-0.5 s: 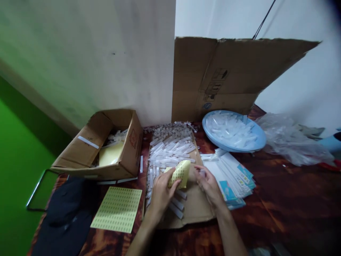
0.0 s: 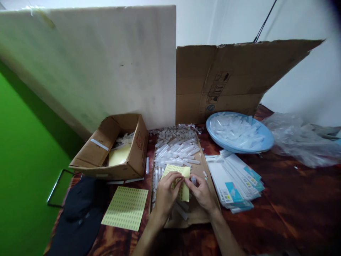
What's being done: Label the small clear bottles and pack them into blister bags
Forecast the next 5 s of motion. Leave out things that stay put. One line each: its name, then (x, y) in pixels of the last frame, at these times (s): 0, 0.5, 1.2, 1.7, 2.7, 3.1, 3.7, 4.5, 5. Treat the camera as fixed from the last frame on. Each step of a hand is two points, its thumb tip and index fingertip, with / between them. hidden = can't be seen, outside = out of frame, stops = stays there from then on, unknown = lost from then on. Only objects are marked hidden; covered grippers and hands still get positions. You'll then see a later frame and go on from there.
yellow label sheet: (177, 181) (177, 181) (180, 180) (174, 187) stops
small clear bottle: (193, 181) (195, 182) (196, 180) (196, 179) (191, 182) (198, 183) (196, 187) (199, 185) (239, 189)
left hand: (181, 181)/(185, 180) (181, 182)/(185, 182) (181, 177)/(182, 181) (188, 181)/(188, 184) (192, 183)/(189, 175) (188, 180)/(188, 175) (194, 188)/(192, 178) (192, 188)/(186, 171) (223, 175)/(213, 175)
right hand: (185, 180)/(185, 184) (186, 181)/(185, 185) (191, 177)/(189, 174) (197, 179)/(192, 179) (192, 184)/(186, 181) (194, 183)/(190, 184) (195, 187)/(189, 187) (197, 186)/(196, 191) (242, 187)/(235, 190)

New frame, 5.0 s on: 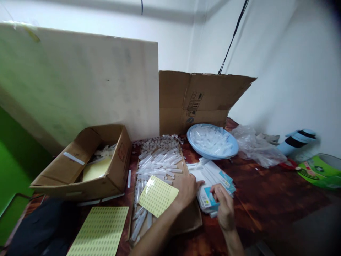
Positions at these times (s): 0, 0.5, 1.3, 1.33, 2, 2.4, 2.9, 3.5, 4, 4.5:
small clear bottle: (214, 192) (211, 182) (210, 176) (204, 177) (164, 193) (160, 206) (152, 228) (156, 227) (156, 221) hidden
white and teal blister bag: (205, 191) (205, 191) (179, 212) (177, 212) (148, 225) (135, 228) (145, 228) (148, 228) (147, 219) (160, 232)
white adhesive backing strip: hidden hidden (189, 176) (189, 178) (162, 186) (153, 188) (161, 188) (166, 189) (163, 180) (162, 188)
left hand: (202, 181)/(195, 183) (201, 189)/(194, 179) (175, 191)/(175, 195) (174, 193)/(173, 197) (145, 204)/(146, 211) (133, 210)/(135, 215) (143, 206)/(144, 212) (145, 206)/(147, 212) (143, 199)/(145, 204) (160, 200)/(164, 194)
right hand: (216, 189)/(211, 194) (208, 184)/(209, 177) (213, 177)/(216, 177) (209, 176)/(211, 176) (169, 190)/(161, 191) (163, 173)/(162, 171) (174, 182)/(176, 178) (166, 194)/(163, 196) (168, 195)/(161, 191) (164, 188)/(158, 189)

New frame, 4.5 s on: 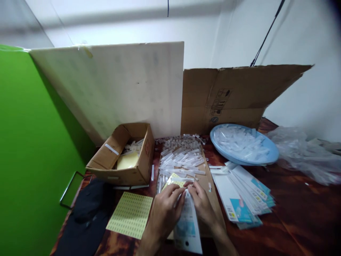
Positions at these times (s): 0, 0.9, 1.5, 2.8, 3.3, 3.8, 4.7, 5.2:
white and teal blister bag: (187, 223) (196, 214) (194, 201) (181, 171) (183, 174) (182, 177) (175, 182) (178, 184)
white adhesive backing strip: (185, 183) (153, 160) hidden hidden hidden hidden hidden hidden
left hand: (184, 194)/(188, 189) (145, 157)/(146, 157) (164, 186)/(166, 179) (174, 187)/(172, 192) (172, 188)/(170, 191) (170, 191)/(168, 194) (180, 195)/(170, 198) (176, 194)/(171, 202)
right hand: (187, 183)/(182, 184) (194, 183)/(188, 186) (198, 173)/(192, 174) (195, 187)/(197, 194) (198, 181)/(198, 188) (183, 189)/(181, 179) (182, 197)/(182, 187) (191, 187)/(186, 183)

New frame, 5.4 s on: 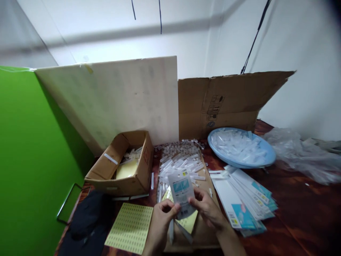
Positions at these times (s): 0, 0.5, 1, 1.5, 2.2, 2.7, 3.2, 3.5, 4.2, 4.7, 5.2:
yellow label sheet: (182, 212) (182, 212) (182, 212) (182, 212) (182, 212) (177, 191) (186, 191) (186, 190) (188, 188) (189, 185) (188, 185)
white and teal blister bag: (183, 193) (191, 193) (197, 198) outside hidden hidden hidden hidden hidden hidden hidden
small clear bottle: hidden hidden hidden hidden hidden (208, 184) (214, 192) (212, 192) (202, 195) (202, 198) (200, 199)
small clear bottle: (184, 233) (184, 233) (184, 233) (184, 233) (188, 233) (195, 229) (204, 224) stops
left hand: (180, 206)/(175, 216) (187, 204)/(184, 214) (192, 208)/(187, 217) (183, 198)/(192, 207) (185, 236)/(190, 230) (181, 211)/(181, 209) (194, 204)/(195, 194) (189, 199)/(190, 188) (188, 196)/(192, 195) (188, 196)/(191, 196) (186, 197)/(189, 198)
right hand: (189, 202)/(185, 198) (197, 206)/(191, 196) (214, 212)/(205, 210) (246, 212)/(224, 214) (203, 184)/(197, 180) (208, 185)/(208, 181) (208, 191)/(209, 190) (201, 192)/(202, 191) (193, 195)/(191, 196) (193, 195)/(188, 195) (192, 197)/(187, 196)

